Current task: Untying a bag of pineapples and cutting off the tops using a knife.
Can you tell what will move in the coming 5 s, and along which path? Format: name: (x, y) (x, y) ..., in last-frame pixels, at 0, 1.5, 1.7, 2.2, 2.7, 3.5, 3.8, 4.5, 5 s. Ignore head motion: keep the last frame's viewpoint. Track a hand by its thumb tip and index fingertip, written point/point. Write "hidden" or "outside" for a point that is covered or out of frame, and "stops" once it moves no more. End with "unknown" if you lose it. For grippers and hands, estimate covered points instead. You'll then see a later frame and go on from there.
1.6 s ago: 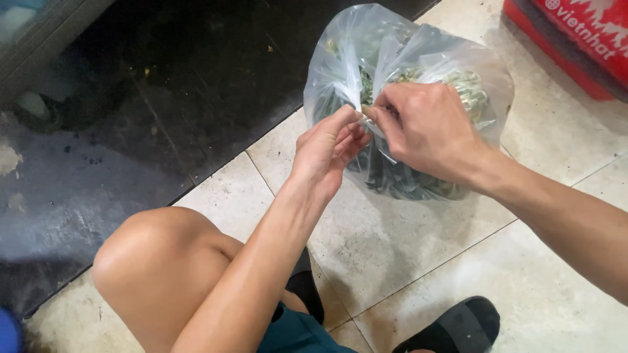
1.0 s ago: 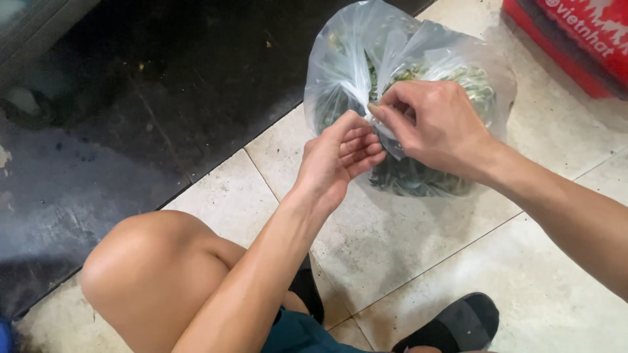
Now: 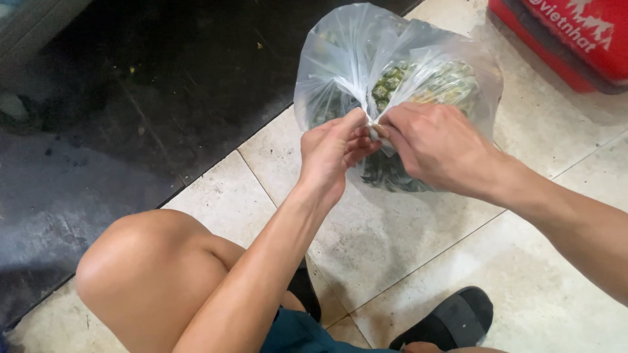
clear plastic bag: (398, 96) (403, 99) (400, 103) (402, 99) (410, 96) (409, 98) (408, 101) (414, 106) (416, 100)
left hand: (362, 114)/(366, 125) (356, 121)/(361, 125) (357, 123)/(362, 127) (360, 118)/(365, 120) (369, 119)/(369, 120) (354, 113)/(359, 118) (348, 103)/(354, 111) (356, 94)/(361, 106) (361, 101)/(366, 108)
right hand: (383, 131)/(390, 131) (369, 122)/(382, 131) (364, 120)/(379, 134) (380, 100)/(397, 120) (361, 105)/(390, 135) (368, 114)/(369, 112) (383, 102)/(382, 89) (382, 92)/(384, 91) (377, 95)/(383, 106)

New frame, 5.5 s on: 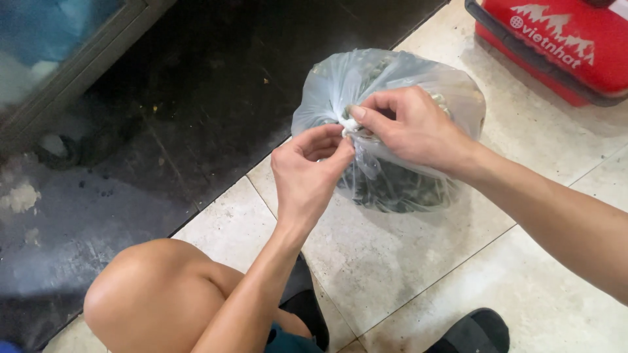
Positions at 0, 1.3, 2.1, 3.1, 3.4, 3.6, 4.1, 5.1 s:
clear plastic bag: (389, 127) (389, 131) (389, 133) (364, 135) (357, 131) stops
left hand: (350, 141)/(342, 132) (348, 135)/(354, 127) (341, 125)/(343, 119) (344, 128)/(342, 126) (344, 126)/(344, 125) (344, 125)/(340, 116) (347, 128)/(348, 121) (352, 135)/(351, 129)
right hand: (355, 113)/(361, 130) (363, 120)/(348, 102) (508, 99)/(513, 94) (358, 112)/(340, 95) (358, 120)/(342, 107) (354, 119)/(353, 106) (355, 106)/(382, 107) (372, 114)/(388, 139)

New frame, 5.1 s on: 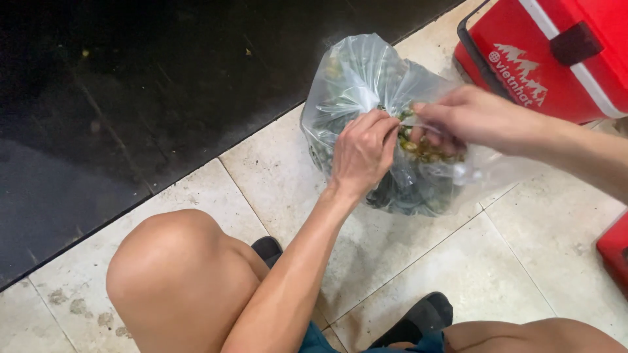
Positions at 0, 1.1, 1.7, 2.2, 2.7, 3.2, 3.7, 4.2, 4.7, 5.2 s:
clear plastic bag: (392, 126) (398, 125) (394, 131) (396, 128) (404, 127) (408, 123) (409, 124) (405, 128) stops
left hand: (397, 129)/(397, 123) (404, 135)/(405, 119) (398, 134)/(398, 129) (399, 134)/(390, 129) (402, 136)/(387, 131) (398, 134)/(389, 128) (392, 130)/(388, 130) (394, 130)/(390, 130) (392, 129)/(392, 124) (392, 128)/(392, 120)
right hand: (418, 113)/(420, 139) (415, 122)/(418, 136) (432, 138)/(400, 117) (415, 129)/(413, 115) (403, 126)/(403, 117) (405, 123)/(404, 118) (411, 126)/(405, 113) (410, 130)/(406, 120) (408, 130)/(405, 121) (410, 132)/(399, 121)

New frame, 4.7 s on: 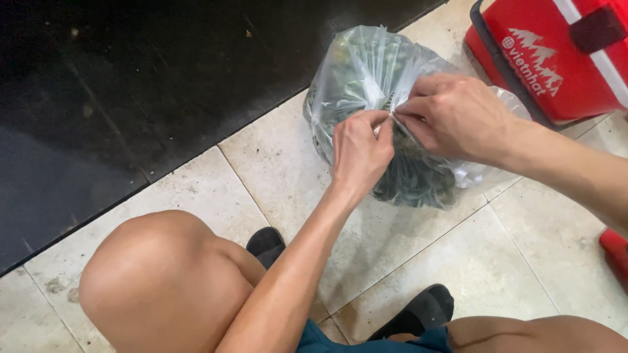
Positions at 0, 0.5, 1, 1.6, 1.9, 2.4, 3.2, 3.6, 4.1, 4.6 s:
left hand: (389, 119)/(389, 115) (389, 119)/(388, 110) (389, 119)/(391, 108) (396, 120)/(392, 115) (396, 121)/(394, 113) (399, 123)/(398, 112) (399, 130)/(394, 117) (398, 126)/(388, 115) (399, 132)/(391, 115) (399, 127)/(392, 115)
right hand: (405, 121)/(403, 112) (407, 124)/(396, 112) (405, 123)/(405, 108) (416, 115)/(410, 103) (413, 119)/(408, 106) (413, 119)/(412, 103) (409, 130)/(404, 110) (409, 126)/(407, 110) (407, 127)/(405, 112) (408, 129)/(410, 112)

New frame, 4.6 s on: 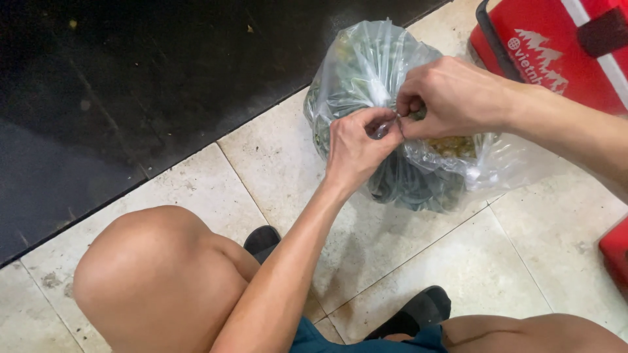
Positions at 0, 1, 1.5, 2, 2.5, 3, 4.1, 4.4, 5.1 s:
clear plastic bag: (404, 120) (408, 115) (409, 121) (407, 123) (412, 121) stops
right hand: (409, 127)/(411, 110) (412, 124)/(419, 105) (411, 135)/(420, 114) (424, 115)/(422, 109) (420, 117)/(418, 110) (418, 124)/(420, 110) (421, 124)/(415, 112) (422, 124)/(412, 113) (413, 129)/(414, 113)

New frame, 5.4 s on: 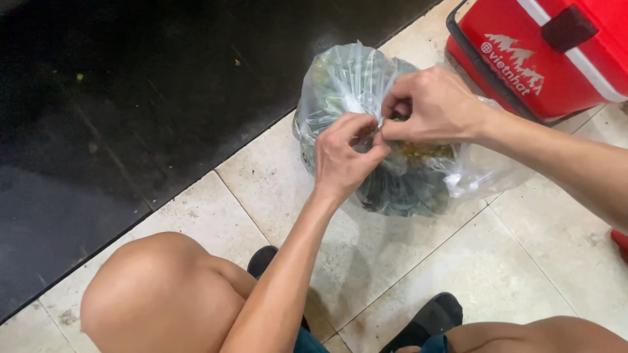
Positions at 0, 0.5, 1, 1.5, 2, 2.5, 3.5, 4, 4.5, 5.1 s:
clear plastic bag: (391, 131) (397, 136) (402, 136) (409, 141) (387, 157) (387, 135) (409, 124) (409, 99) stops
yellow-green pineapple: (422, 147) (422, 147) (422, 147) (422, 147) (422, 147) (422, 147) (401, 135) (442, 106) hidden hidden
left hand: (385, 143)/(378, 123) (372, 136)/(374, 134) (374, 148)/(384, 153) (395, 179)/(366, 188) (355, 205)/(342, 231) (319, 84)/(290, 1) (338, 134)/(320, 60) (342, 174)/(297, 130) unknown
right hand: (388, 131)/(393, 115) (410, 101)/(401, 97) (410, 73)/(406, 81) (407, 117)/(401, 102) (454, 71)/(422, 55) (428, 194)/(408, 175) (397, 186)/(378, 98) (451, 181)/(429, 51) unknown

